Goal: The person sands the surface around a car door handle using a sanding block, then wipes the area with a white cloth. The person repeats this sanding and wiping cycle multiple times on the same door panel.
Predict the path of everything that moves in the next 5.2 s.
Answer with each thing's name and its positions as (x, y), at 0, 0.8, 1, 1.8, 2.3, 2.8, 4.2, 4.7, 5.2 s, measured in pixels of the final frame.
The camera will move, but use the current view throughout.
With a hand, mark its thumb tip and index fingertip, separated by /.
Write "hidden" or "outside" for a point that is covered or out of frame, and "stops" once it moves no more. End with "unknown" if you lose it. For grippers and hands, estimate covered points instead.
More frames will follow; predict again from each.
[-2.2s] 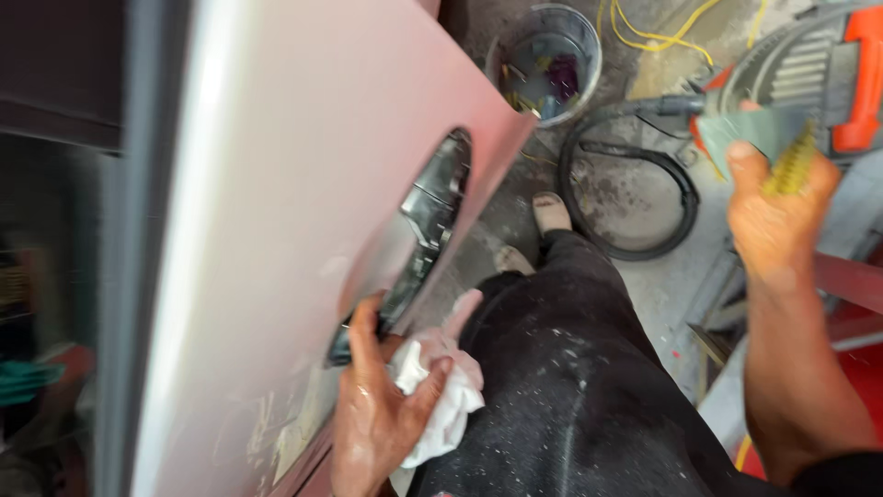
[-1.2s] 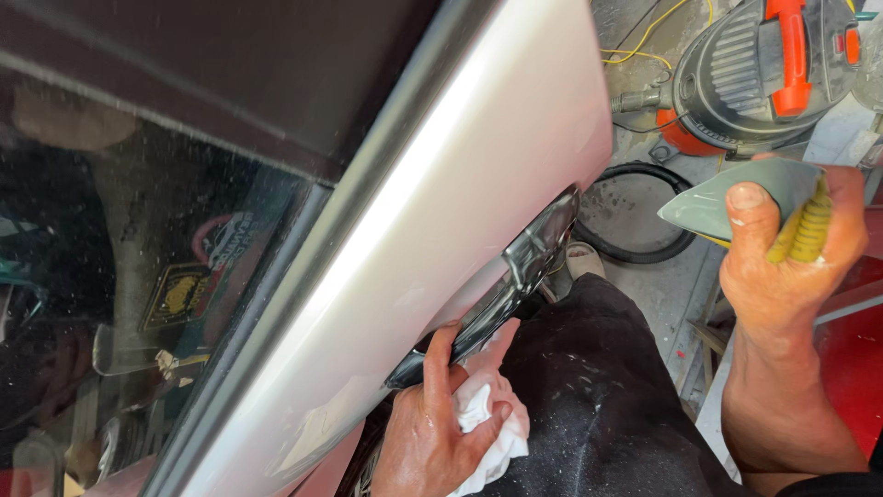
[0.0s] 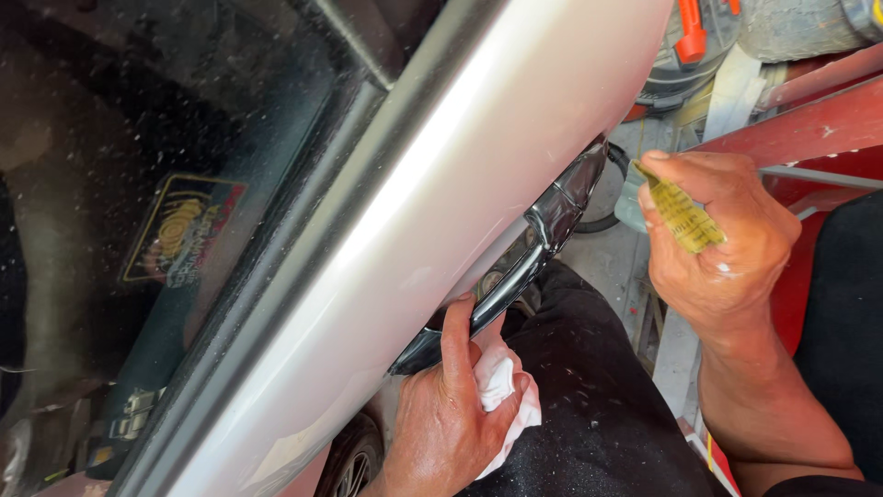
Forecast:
folded grey and yellow sandpaper: (668, 207) (601, 213) (631, 198) (626, 205) (620, 198) (606, 209) (621, 184) (624, 190) (633, 206)
white cloth: (505, 393) (499, 374) (503, 372) (512, 367) (512, 361) (517, 360) (508, 362) stops
silver car door with black handle: (400, 235) (414, 255) (415, 252) (431, 267) (423, 247) (425, 244) (393, 204) (380, 208) (376, 214)
left hand: (520, 384)/(453, 292) (518, 381)/(462, 285) (521, 376)/(465, 282) (523, 380)/(473, 279) (528, 377)/(470, 273) (530, 375)/(474, 272) (521, 352)/(466, 269) (520, 343)/(469, 264) (515, 343)/(460, 266)
right hand: (649, 196)/(659, 181) (612, 202)/(587, 160) (638, 184)/(619, 150) (639, 188)/(608, 161) (638, 182)/(612, 147) (632, 201)/(607, 137) (618, 173)/(617, 127) (612, 179)/(620, 137) (626, 181)/(620, 162)

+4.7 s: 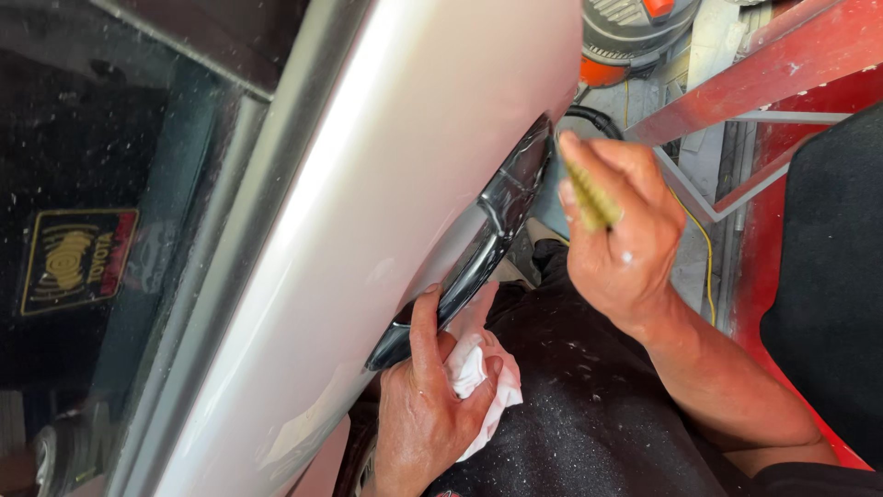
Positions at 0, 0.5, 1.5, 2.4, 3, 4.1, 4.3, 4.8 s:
folded grey and yellow sandpaper: (579, 197) (594, 211) (599, 196) (606, 174) (581, 207) (559, 201) (546, 214) (574, 260)
white cloth: (481, 380) (480, 376) (479, 364) (489, 356) (476, 375) (466, 384) (465, 386) (477, 326)
silver car door with black handle: (338, 235) (336, 240) (357, 264) (358, 258) (321, 256) (270, 270) (277, 253) (282, 261)
left hand: (492, 357)/(433, 282) (488, 356)/(427, 284) (501, 361)/(438, 283) (505, 367)/(439, 271) (492, 359)/(429, 280) (474, 363)/(409, 285) (466, 360)/(402, 292) (499, 317)/(464, 252)
right hand: (569, 185)/(568, 145) (585, 186)/(578, 166) (548, 180)/(585, 181) (559, 170)/(598, 167) (553, 193)/(582, 185) (520, 192)/(549, 195) (509, 185)/(534, 187) (543, 264)/(539, 243)

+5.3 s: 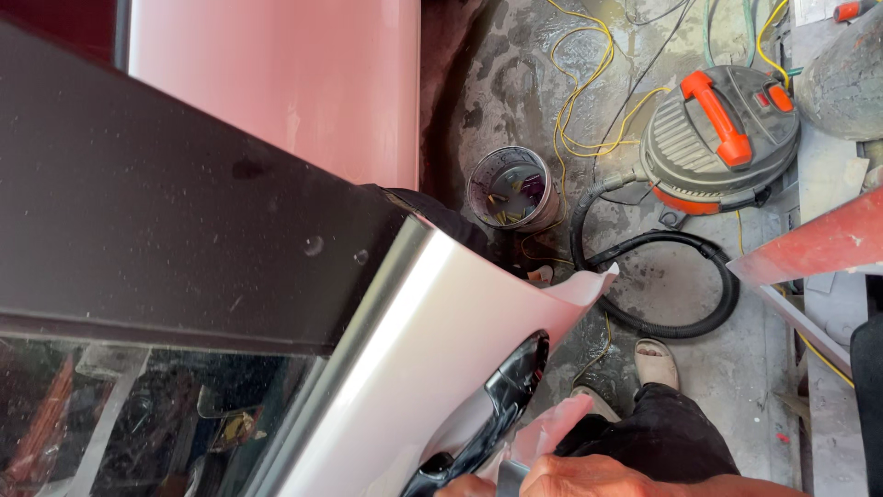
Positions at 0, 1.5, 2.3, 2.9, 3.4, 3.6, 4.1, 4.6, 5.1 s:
folded grey and yellow sandpaper: (512, 478) (522, 489) (554, 474) (570, 438) (569, 421) (562, 430) (556, 437) (552, 441) (560, 453)
white cloth: (549, 433) outside outside hidden hidden hidden hidden hidden hidden
silver car door with black handle: (373, 421) (360, 406) (367, 400) hidden hidden hidden hidden hidden hidden
left hand: (536, 480)/(524, 429) outside/(440, 458) outside/(442, 459) unknown
right hand: outside (503, 466)/(544, 425) (539, 494)/(553, 413) (559, 456)/(555, 379) (565, 436)/(557, 362) (552, 437)/(556, 367) (535, 420)/(558, 365) (526, 428)/(554, 371) (543, 439)/(549, 384)

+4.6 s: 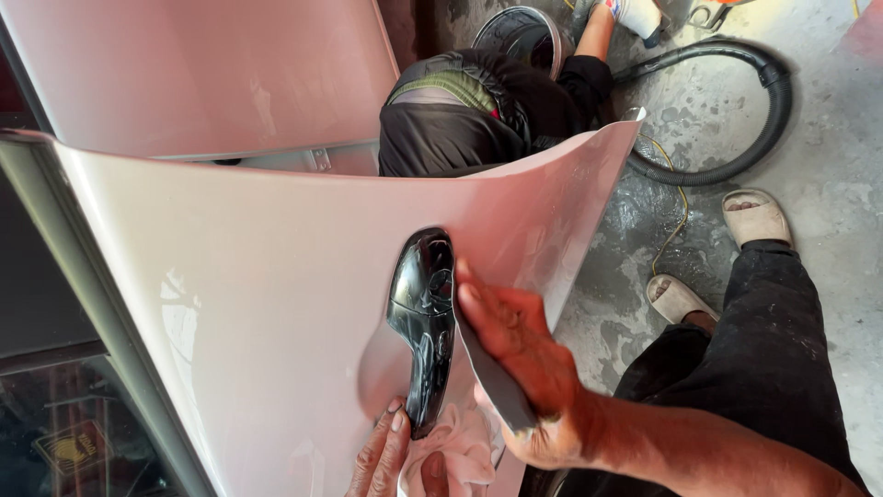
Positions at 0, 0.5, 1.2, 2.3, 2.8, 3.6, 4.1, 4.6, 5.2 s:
folded grey and yellow sandpaper: (494, 373) (508, 385) (482, 359) (481, 475) (588, 324) (505, 342) (482, 387) (480, 434) outside
white cloth: hidden hidden hidden (423, 477) (412, 484) (446, 480) (442, 469) (447, 468) outside
silver car door with black handle: hidden hidden hidden (295, 380) (302, 405) (343, 423) (359, 429) (376, 457) (351, 471)
right hand: (469, 361)/(468, 281) (488, 371)/(477, 299) (455, 365)/(464, 274) (467, 409)/(443, 365) (540, 324)/(548, 294) (472, 350)/(488, 295) (453, 377)/(474, 350) (449, 415)/(484, 378) (543, 491)/(544, 456)

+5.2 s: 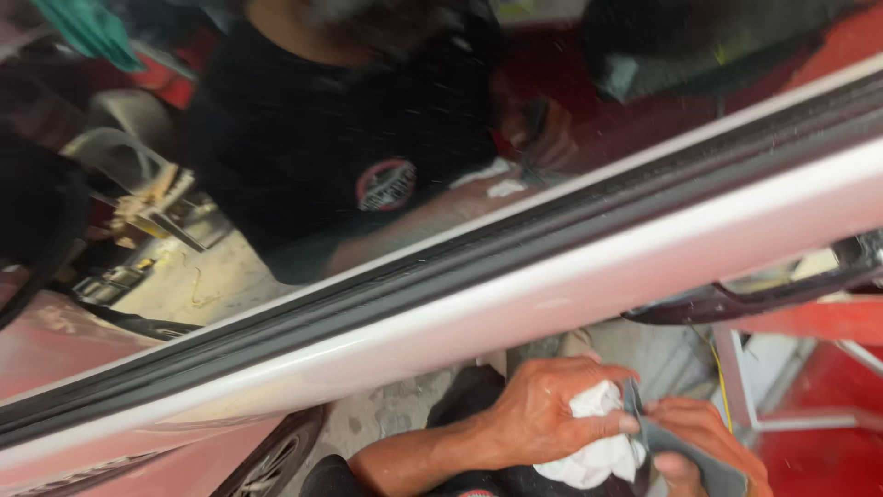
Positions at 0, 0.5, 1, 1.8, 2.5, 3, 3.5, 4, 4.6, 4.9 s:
folded grey and yellow sandpaper: (679, 449) (719, 431) (768, 374) (790, 367) (799, 342) (743, 330) (655, 279) (609, 238) (568, 113) (517, 148)
white cloth: (596, 439) (608, 454) (633, 385) (629, 359) (624, 297) (566, 176) (502, 101) (449, 55) (476, 146) (484, 177)
silver car door with black handle: (441, 304) (441, 304) (548, 218) (571, 177) (583, 134) (475, 70) (347, 24) outside (265, 16) (265, 16)
left hand: (632, 429)/(629, 382) (638, 432)/(625, 412) (640, 356)/(645, 286) (629, 322)/(644, 264) (637, 242)/(630, 207) (583, 113)/(574, 85) (507, 24)/(491, 25) outside (474, 117)/(459, 84) (492, 142)/(488, 139)
right hand: (667, 444)/(665, 419) (717, 416)/(701, 399) (782, 371)/(770, 361) (788, 356)/(784, 356) (804, 330)/(803, 328) (742, 318)/(748, 314) (651, 265)/(662, 265) (600, 226)/(613, 225) (557, 111)/(566, 104) (505, 162)/(504, 143)

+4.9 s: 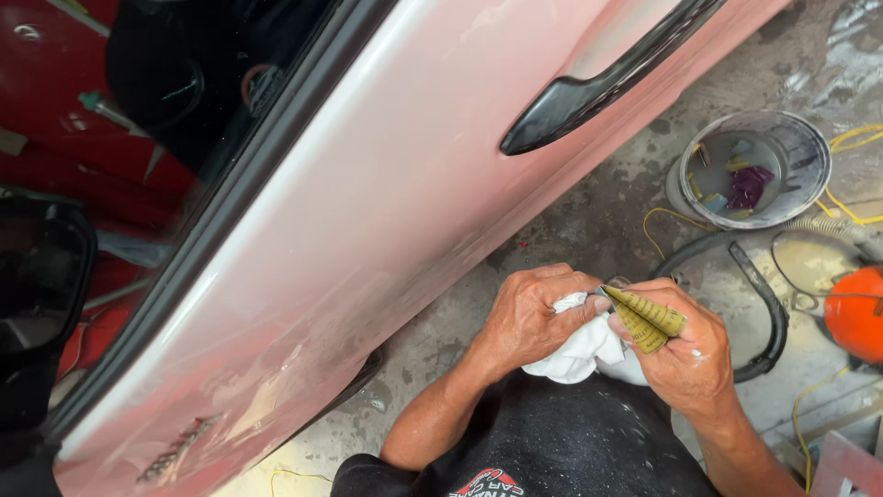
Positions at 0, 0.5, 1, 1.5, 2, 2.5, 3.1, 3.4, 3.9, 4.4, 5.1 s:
folded grey and yellow sandpaper: (637, 318) (588, 306) (576, 302) (664, 184) (536, 230) (474, 252) (528, 211) (584, 167) (552, 118) (567, 136) (587, 127)
white cloth: (579, 345) (530, 318) (524, 326) (477, 372) (445, 383) (453, 349) (431, 404) (452, 390) (468, 386) (476, 386) (493, 380)
left hand: (605, 308)/(603, 290) (555, 284)/(548, 275) (542, 304)/(545, 276) (493, 351)/(496, 327) (461, 361)/(462, 343) (454, 372)/(458, 347) (446, 368)/(448, 356) (464, 367)/(467, 353) (484, 363)/(485, 347) (493, 361)/(497, 345) (509, 362)/(513, 343)
right hand: (615, 321)/(623, 295) (569, 309)/(577, 276) (554, 300)/(548, 283) (616, 185)/(635, 161) (528, 216)/(539, 195) (471, 239)/(519, 199) (519, 229)/(550, 170) (550, 175)/(619, 114) (526, 146)/(612, 99) (585, 133)/(654, 73) (622, 149)/(683, 41)

